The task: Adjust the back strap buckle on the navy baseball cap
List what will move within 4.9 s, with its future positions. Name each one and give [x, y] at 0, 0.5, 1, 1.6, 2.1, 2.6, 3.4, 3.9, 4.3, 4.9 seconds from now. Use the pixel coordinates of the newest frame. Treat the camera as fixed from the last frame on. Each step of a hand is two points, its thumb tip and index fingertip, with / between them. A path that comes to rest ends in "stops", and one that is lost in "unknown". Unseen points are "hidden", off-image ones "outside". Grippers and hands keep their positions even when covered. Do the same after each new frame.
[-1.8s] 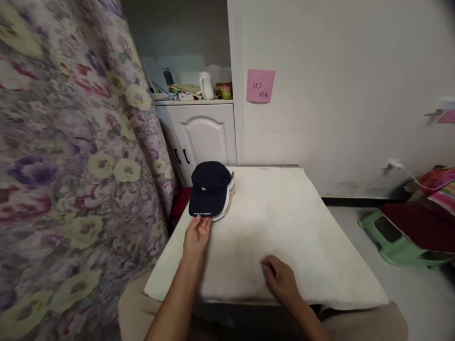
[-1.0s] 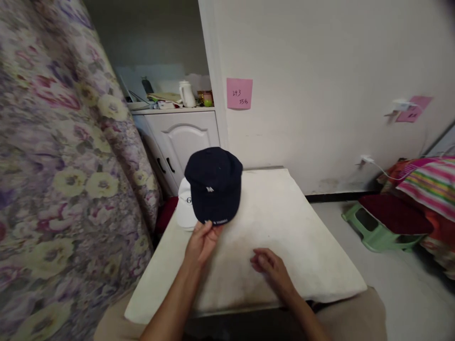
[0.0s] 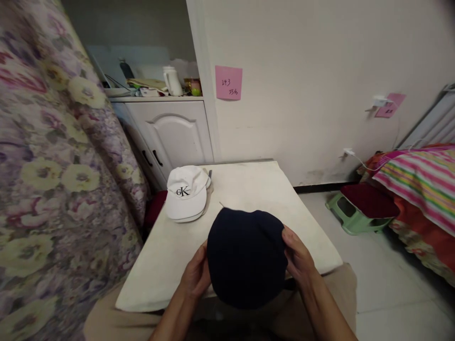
navy baseball cap: [247, 257] [253, 246] [254, 298] [256, 308] [258, 308] [255, 305] stops
left hand: [209, 248]/[218, 240] [220, 236]/[223, 215] [231, 310]/[235, 291] [233, 295]/[235, 296] [240, 299]/[241, 297] [238, 288]/[240, 291] [237, 285]/[238, 288] [239, 286]/[240, 290] stops
right hand: [281, 232]/[272, 222] [296, 226]/[291, 220] [294, 305]/[288, 297] [292, 309]/[283, 304] [280, 272]/[274, 271] [260, 265]/[264, 291] [252, 275]/[255, 288] [254, 280]/[256, 293] [254, 278]/[255, 289] [254, 272]/[259, 283]

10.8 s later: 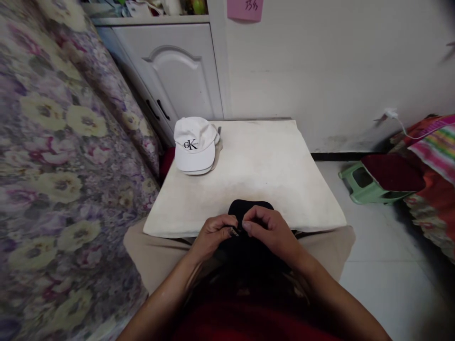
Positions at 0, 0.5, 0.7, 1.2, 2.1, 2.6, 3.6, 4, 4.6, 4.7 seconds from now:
left hand: [236, 230]/[237, 233] [234, 234]/[236, 235] [234, 233]/[234, 236] [235, 235]/[233, 236] [241, 226]/[243, 228] [242, 225]/[241, 223] [243, 224]/[240, 224] [244, 226]/[241, 225] [245, 227]/[240, 228] [243, 224]/[240, 230]
right hand: [243, 225]/[244, 229] [240, 229]/[243, 234] [239, 231]/[242, 236] [237, 232]/[242, 238] [249, 226]/[248, 228] [248, 226]/[249, 225] [248, 226]/[249, 223] [248, 228]/[251, 225] [247, 240]/[247, 232] [248, 238]/[247, 231]

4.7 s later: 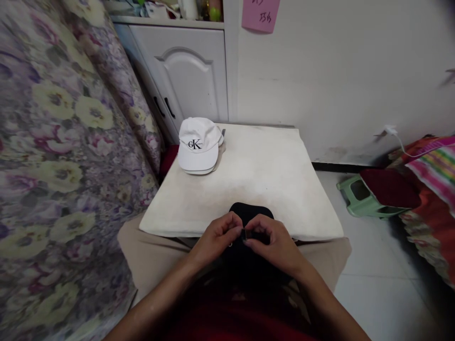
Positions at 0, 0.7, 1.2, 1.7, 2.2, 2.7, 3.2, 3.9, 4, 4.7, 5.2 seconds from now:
left hand: [244, 227]/[240, 233] [246, 232]/[244, 245] [245, 230]/[244, 242] [243, 234]/[240, 243] [241, 232]/[240, 240] [246, 234]/[245, 240] [245, 235]/[241, 241] [245, 236]/[237, 239] [246, 236]/[238, 239] [246, 227]/[243, 234] [250, 236]/[245, 244]
right hand: [247, 242]/[247, 234] [248, 242]/[247, 237] [249, 242]/[246, 234] [250, 240]/[246, 235] [251, 245]/[251, 235] [255, 244]/[253, 233] [256, 243]/[255, 239] [258, 245]/[257, 236] [259, 241]/[256, 234] [254, 247]/[253, 238] [252, 248]/[257, 239]

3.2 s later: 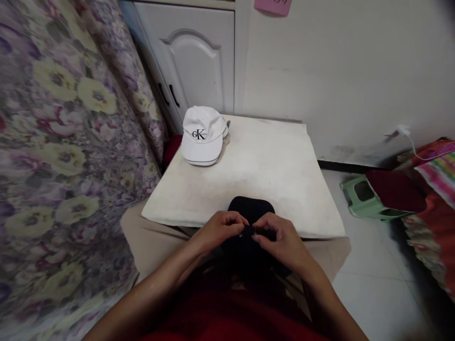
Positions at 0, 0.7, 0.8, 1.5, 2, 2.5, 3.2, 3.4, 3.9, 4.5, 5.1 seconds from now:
left hand: [246, 228]/[241, 234] [245, 229]/[238, 232] [247, 229]/[238, 231] [247, 220]/[244, 227] [251, 229]/[246, 237] [247, 226]/[244, 234] [250, 233]/[249, 236] [250, 231]/[244, 234] [251, 233]/[243, 231] [243, 217]/[240, 229] [244, 230]/[237, 236]

